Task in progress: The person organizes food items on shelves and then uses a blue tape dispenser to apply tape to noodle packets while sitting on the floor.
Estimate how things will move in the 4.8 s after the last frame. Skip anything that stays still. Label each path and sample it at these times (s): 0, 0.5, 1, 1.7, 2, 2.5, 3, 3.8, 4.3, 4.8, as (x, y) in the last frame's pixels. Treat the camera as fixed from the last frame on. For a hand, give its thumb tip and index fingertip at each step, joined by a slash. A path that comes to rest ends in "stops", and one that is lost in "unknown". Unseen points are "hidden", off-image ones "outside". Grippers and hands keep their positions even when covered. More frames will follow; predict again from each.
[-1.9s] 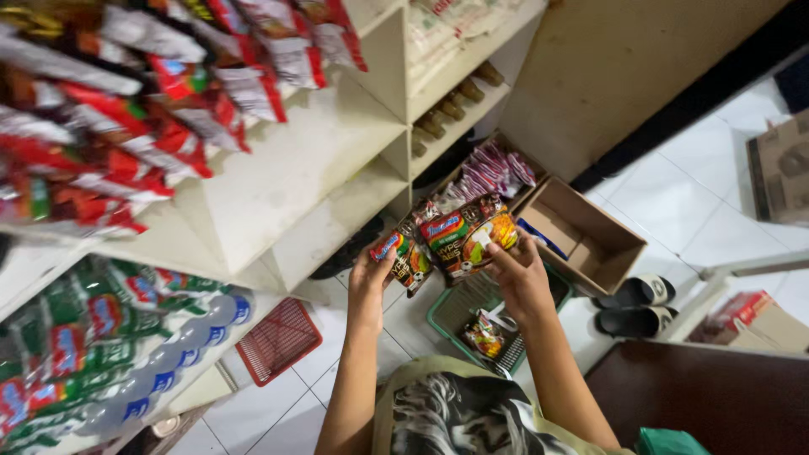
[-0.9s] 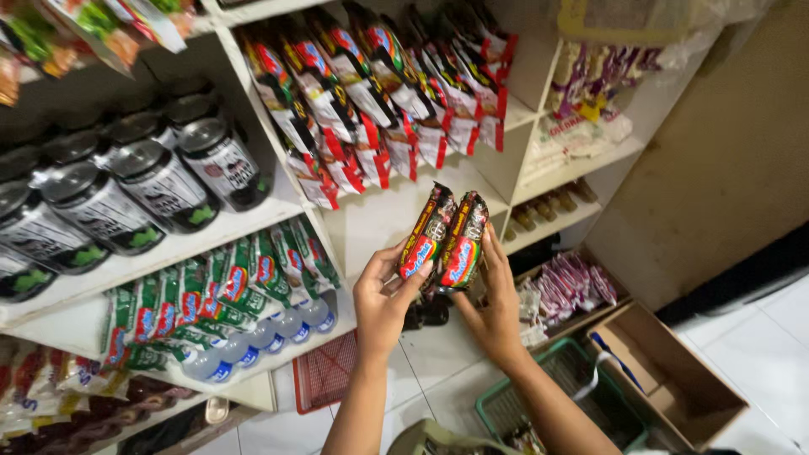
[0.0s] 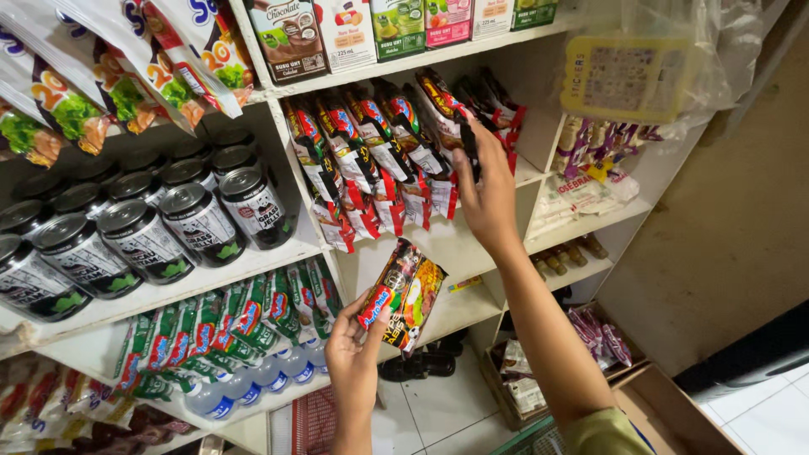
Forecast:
black Indomie noodle packet: (403, 294) (406, 296) (411, 295) (466, 293) (490, 318) (506, 327) (524, 308) (555, 255) (612, 180) (490, 107)
left hand: (384, 316)/(371, 295) (384, 316)/(373, 294) (391, 313)/(379, 293) (418, 292)/(420, 269) (441, 296)/(446, 278) (436, 289)/(446, 286) (443, 288)/(451, 275) (494, 301)/(489, 297) (514, 261)/(515, 250) (437, 186)/(457, 146)
right hand: (461, 153)/(470, 120) (452, 139)/(453, 97) (456, 174)/(476, 130) (502, 299)/(522, 266) (527, 289)/(520, 272) (550, 300)/(552, 307) (552, 311)/(555, 310) (504, 319)/(541, 275) (560, 219)/(578, 199) (466, 136)/(483, 94)

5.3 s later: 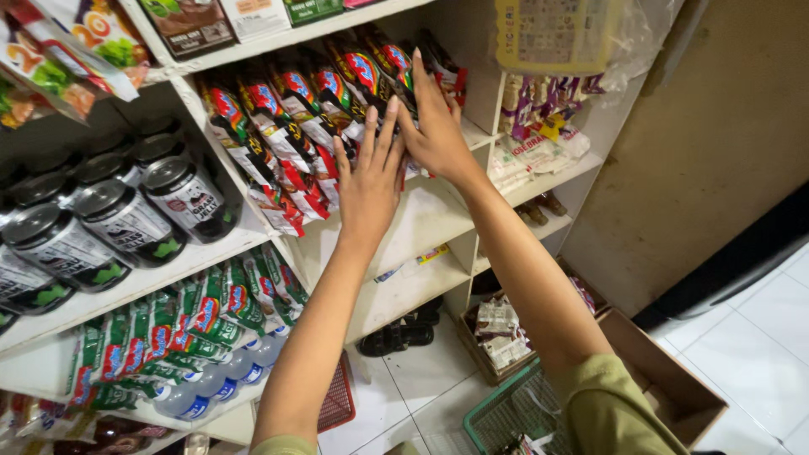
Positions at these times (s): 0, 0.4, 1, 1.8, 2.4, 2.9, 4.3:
left hand: (402, 164)/(403, 128) (399, 164)/(406, 120) (356, 160)/(346, 123) (334, 164)/(320, 127) (323, 155)/(309, 114) (391, 159)/(386, 118) (500, 289)/(508, 257)
right hand: (397, 109)/(422, 55) (404, 107)/(413, 66) (366, 155)/(377, 116) (350, 163)/(356, 125) (334, 159)/(336, 117) (412, 149)/(462, 117) (576, 295)/(620, 268)

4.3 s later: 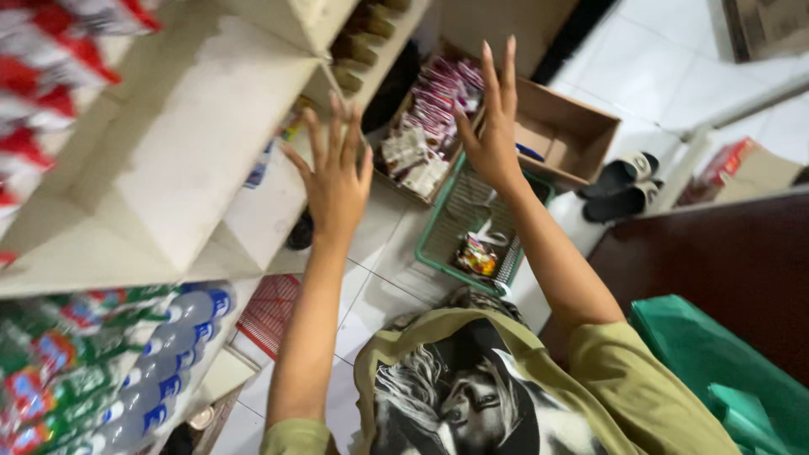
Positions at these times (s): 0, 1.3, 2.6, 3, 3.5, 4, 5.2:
blue price label gun: (528, 153) (528, 153) (527, 168) (541, 151) (506, 189) (470, 239) (459, 295)
cardboard box of purple and white packets: (430, 124) (430, 124) (440, 191) (426, 194) stops
left hand: (371, 145)/(354, 104) (408, 219)/(410, 198) (496, 188)/(502, 166) (496, 188)/(496, 168) (485, 206)/(485, 218) (453, 280)/(458, 256) (451, 348)/(444, 319)
right hand: (454, 109)/(487, 49) (436, 219)/(435, 215) (508, 172)/(516, 160) (542, 174)/(546, 167) (503, 247)/(499, 240) (475, 300)/(491, 275) (462, 361)/(460, 338)

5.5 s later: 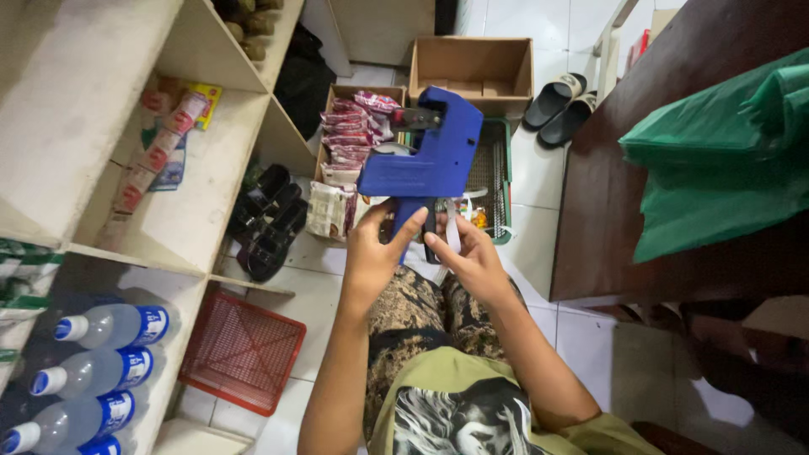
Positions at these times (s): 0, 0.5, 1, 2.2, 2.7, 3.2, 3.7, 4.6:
blue price label gun: (423, 158) (407, 204) (378, 261) (362, 268) (366, 264) (370, 265) (370, 265) (367, 258)
left hand: (422, 214)/(408, 202) (380, 248)/(375, 244) (406, 272)/(407, 255) (398, 267)/(405, 246) (403, 265)/(411, 246) (422, 272)/(421, 265) (414, 268)/(418, 263) (412, 251)/(411, 237)
right hand: (429, 239)/(427, 222) (440, 259)/(435, 253) (429, 293)/(425, 290) (461, 269)/(453, 252) (426, 278)/(424, 270) (429, 269)/(429, 261) (425, 267)/(426, 269) (452, 231)/(450, 226)

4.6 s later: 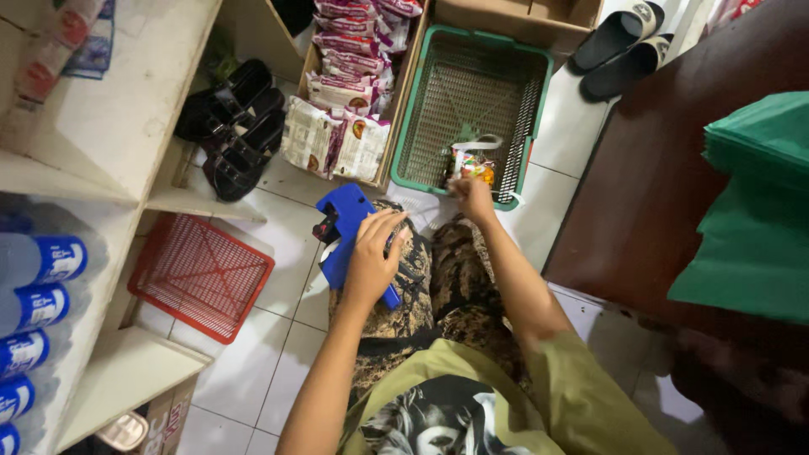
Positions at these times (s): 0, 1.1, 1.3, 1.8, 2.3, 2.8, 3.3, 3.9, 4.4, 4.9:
blue price label gun: (348, 231) (373, 230) (371, 230) (417, 198) (434, 140) (445, 130) stops
white label backing strip: (470, 158) (446, 228) (436, 250) (450, 237) (464, 183) (502, 142) (469, 145) (569, 144) (490, 153) (445, 182)
left hand: (403, 232)/(404, 214) (439, 244)/(428, 215) (417, 250)/(409, 208) (426, 225)/(377, 184) (438, 197)/(419, 151) (459, 183)/(465, 176) (451, 171)/(452, 141) (454, 184)/(467, 181) (438, 154)/(440, 144) (402, 153)/(403, 144)
right hand: (454, 191)/(453, 185) (445, 208)/(445, 197) (420, 267)/(420, 226) (433, 244)/(433, 242) (440, 168)/(452, 175) (532, 115)/(525, 121) (451, 187)/(452, 167) (577, 123)/(567, 157) (477, 182)/(486, 165) (425, 197)/(425, 206)

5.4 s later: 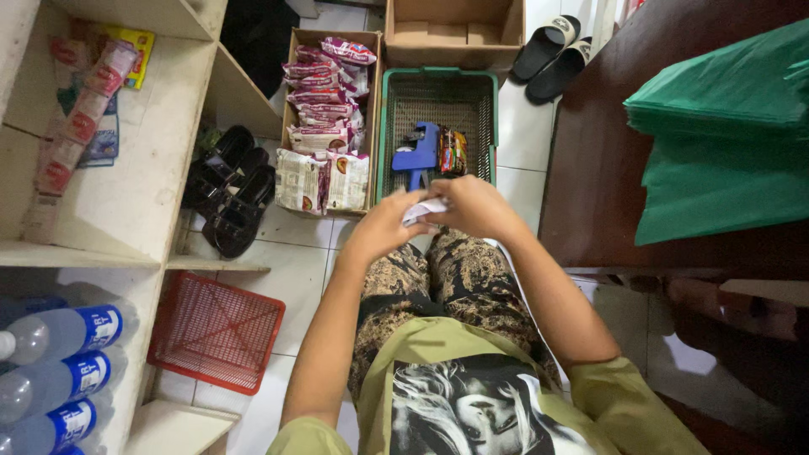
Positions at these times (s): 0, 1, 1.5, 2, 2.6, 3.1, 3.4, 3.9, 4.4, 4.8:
white label backing strip: (426, 210) (356, 172) (379, 189) (390, 193) (387, 164) (433, 190) (435, 190) (416, 192) (409, 188) (414, 210)
left hand: (439, 242)/(435, 181) (342, 173)/(322, 171) (391, 198)/(384, 167) (371, 200)/(380, 179) (358, 194)/(352, 140) (409, 224)/(416, 187) (408, 251)/(375, 169) (405, 211)/(406, 202) (379, 205)/(391, 188) (409, 215)/(407, 192)
right hand: (427, 222)/(432, 206) (487, 181)/(488, 174) (390, 180)/(388, 175) (401, 194)/(390, 152) (461, 157)/(434, 156) (421, 176)/(411, 164) (433, 174)/(425, 158) (426, 192)/(410, 166) (455, 190)/(452, 139) (411, 209)/(405, 186)

